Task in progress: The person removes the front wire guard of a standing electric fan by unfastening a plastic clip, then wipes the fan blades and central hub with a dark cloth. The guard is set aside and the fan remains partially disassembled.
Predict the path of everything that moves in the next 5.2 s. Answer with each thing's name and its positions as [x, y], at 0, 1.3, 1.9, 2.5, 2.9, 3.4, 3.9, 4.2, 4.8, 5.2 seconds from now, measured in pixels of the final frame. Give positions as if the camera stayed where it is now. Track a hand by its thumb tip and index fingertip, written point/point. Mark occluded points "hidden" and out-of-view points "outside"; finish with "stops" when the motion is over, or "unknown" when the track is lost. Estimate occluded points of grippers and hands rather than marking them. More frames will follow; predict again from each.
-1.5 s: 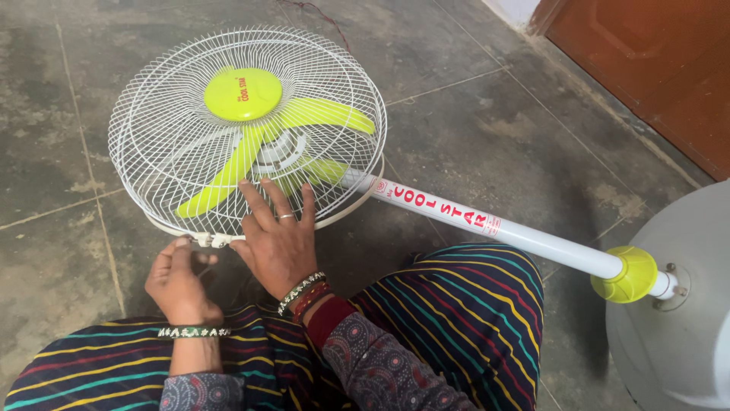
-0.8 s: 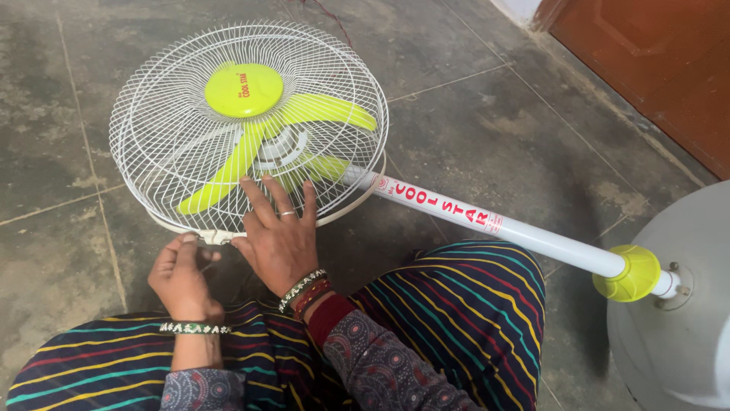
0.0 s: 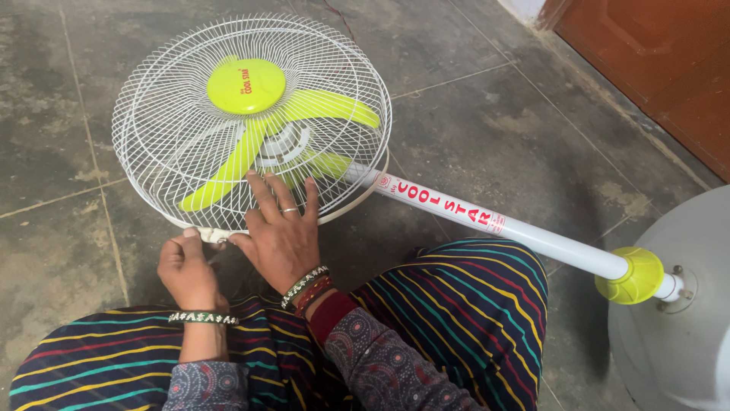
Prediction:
white plastic guard ring with clip: [255, 146] [250, 144] [239, 141] [242, 101] [279, 99] [242, 117] [207, 118] [200, 117] [189, 118] [187, 88]
front wire guard with green cap: [249, 112] [246, 111] [246, 112] [246, 110] [243, 111] [219, 105] [194, 103] [192, 104] [197, 102] [210, 113]
left hand: [188, 230]/[200, 239] [192, 224]/[186, 233] [187, 220]/[179, 224] [194, 201]/[188, 198] [191, 200]/[186, 198] [182, 215]/[175, 215] [178, 210]/[173, 211] [172, 219]/[142, 211] [172, 219]/[144, 185] [195, 219]/[185, 186]
right hand: [232, 238]/[255, 225] [240, 239]/[255, 230] [255, 236]/[251, 225] [265, 221]/[259, 210] [270, 218]/[253, 202] [263, 220]/[253, 208] [231, 220]/[205, 177] [209, 229]/[204, 175] [244, 197]/[237, 184] [277, 185]/[263, 175]

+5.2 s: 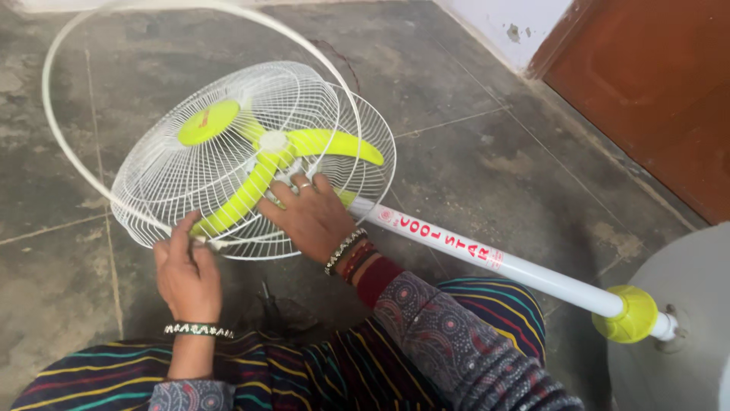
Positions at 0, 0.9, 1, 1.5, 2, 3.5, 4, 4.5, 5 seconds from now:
white plastic guard ring with clip: [203, 121] [217, 146] [215, 143] [216, 141] [204, 144] [242, 152] [245, 159] [244, 164] [236, 183]
front wire guard with green cap: [222, 144] [215, 137] [213, 134] [217, 131] [214, 133] [243, 135] [246, 138] [268, 138] [261, 136]
left hand: [198, 243]/[192, 210] [220, 235]/[197, 213] [224, 232]/[198, 212] [225, 230]/[203, 214] [216, 237]/[202, 218] [199, 241]/[141, 224] [200, 248]/[150, 216] [201, 246]/[157, 213] [174, 234]/[156, 215]
right hand: [280, 212]/[267, 203] [280, 242]/[284, 212] [279, 240]/[283, 211] [279, 250]/[284, 215] [276, 242]/[288, 213] [307, 238]/[298, 212] [298, 245]/[292, 221] [313, 239]/[295, 221] [291, 256]/[286, 215]

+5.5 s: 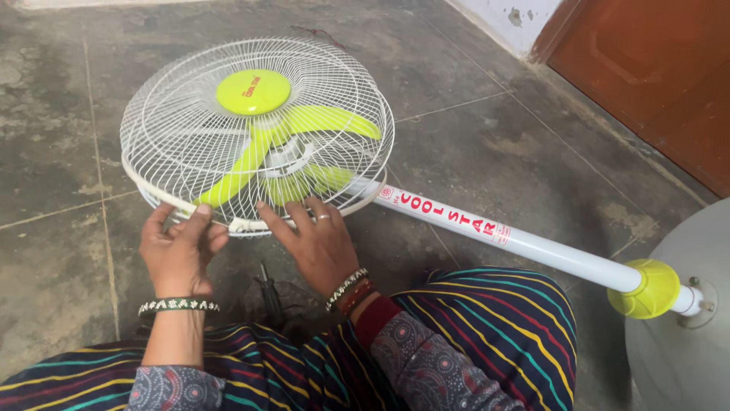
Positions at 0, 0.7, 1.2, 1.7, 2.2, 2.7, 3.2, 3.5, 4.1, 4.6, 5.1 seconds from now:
white plastic guard ring with clip: [257, 160] [262, 162] [261, 157] [263, 158] [252, 151] [256, 153] [263, 159] [252, 158] [247, 161] [224, 75] [249, 131]
left hand: [202, 210]/[173, 200] [205, 216]/[173, 204] [206, 220]/[178, 205] [210, 221]/[191, 208] [212, 221]/[177, 201] [216, 222]/[182, 201] [218, 214]/[182, 201] [211, 213]/[181, 196] [213, 211]/[165, 185] [216, 208]/[168, 180] [217, 211]/[175, 187]
right hand: [291, 231]/[263, 203] [313, 237]/[292, 215] [300, 233]/[312, 202] [304, 220]/[359, 188] [317, 219]/[345, 212] [322, 216]/[352, 200] [339, 195]/[371, 182] [302, 202]/[360, 184] [303, 201]/[355, 168] [307, 194]/[356, 159] [313, 206]/[362, 170]

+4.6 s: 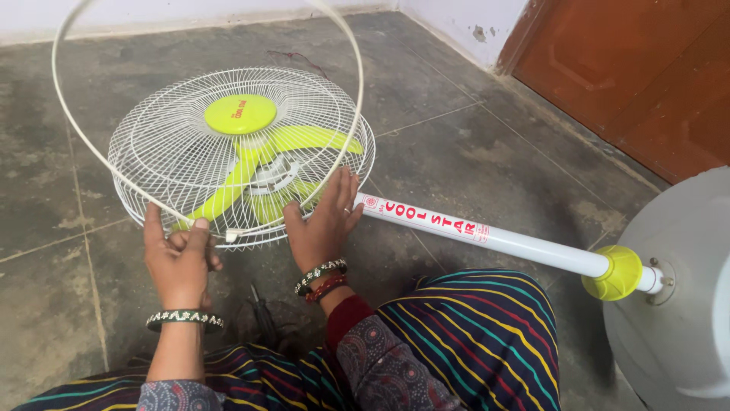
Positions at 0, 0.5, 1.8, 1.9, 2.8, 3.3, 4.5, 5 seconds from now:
white plastic guard ring with clip: [208, 97] [235, 149] [236, 160] [235, 161] [243, 192] [244, 197] [238, 149] [295, 93]
left hand: [204, 225]/[156, 200] [206, 227]/[162, 207] [206, 228]/[196, 218] [207, 227]/[199, 219] [214, 232]/[209, 233] [216, 238]/[184, 245] [224, 240]/[173, 212] [261, 234]/[213, 191]
right hand: [294, 207]/[339, 171] [300, 218]/[346, 181] [246, 253]/[268, 232] [248, 251]/[270, 230] [276, 250]/[282, 239] [277, 246]/[283, 235] [294, 244]/[313, 196] [318, 228]/[355, 200]

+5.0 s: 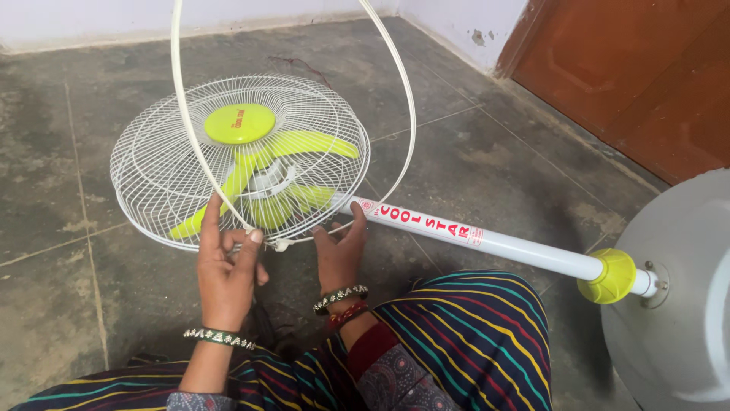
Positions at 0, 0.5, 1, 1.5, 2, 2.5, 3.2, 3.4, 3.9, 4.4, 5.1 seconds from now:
white plastic guard ring with clip: [293, 97] [256, 70] [204, 81] [21, 103] outside outside outside outside stops
left hand: [260, 236]/[213, 193] [254, 235]/[210, 200] [223, 256]/[172, 236] [87, 290]/[7, 292] outside outside outside outside outside [28, 295]/outside [231, 265]/[218, 246]
right hand: [316, 230]/[353, 202] [325, 221]/[367, 182] [306, 228]/[353, 180] [163, 260]/[226, 199] outside outside outside outside outside outside/[18, 288] [227, 272]/[218, 252]

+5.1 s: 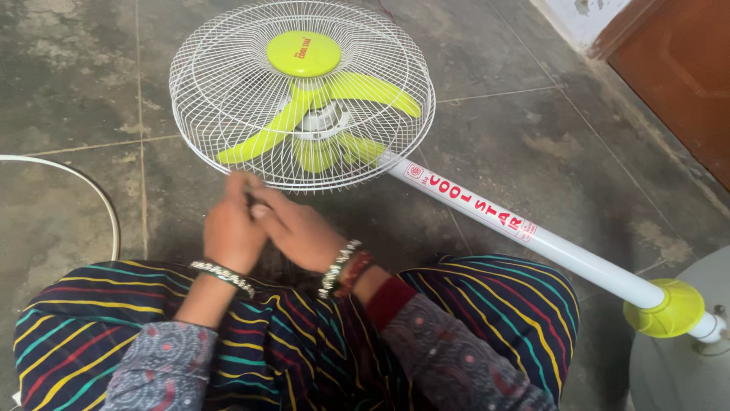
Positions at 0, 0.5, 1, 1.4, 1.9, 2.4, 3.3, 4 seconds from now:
dark cloth: [288, 259] [288, 259] [279, 254] [284, 236] [314, 221] [310, 174] [302, 84] [318, 70]
left hand: [264, 204]/[255, 183] [292, 242]/[291, 230] [274, 270]/[266, 242] [284, 241]/[275, 215] [312, 244]/[318, 214] [296, 185]/[307, 153] [265, 72]/[292, 61] [306, 74]/[300, 61]
right hand: [261, 212]/[254, 189] [302, 252]/[296, 233] [287, 278]/[286, 241] [283, 262]/[286, 230] [315, 232]/[304, 211] [314, 200]/[312, 162] [311, 171]/[334, 110] [288, 106]/[315, 78]

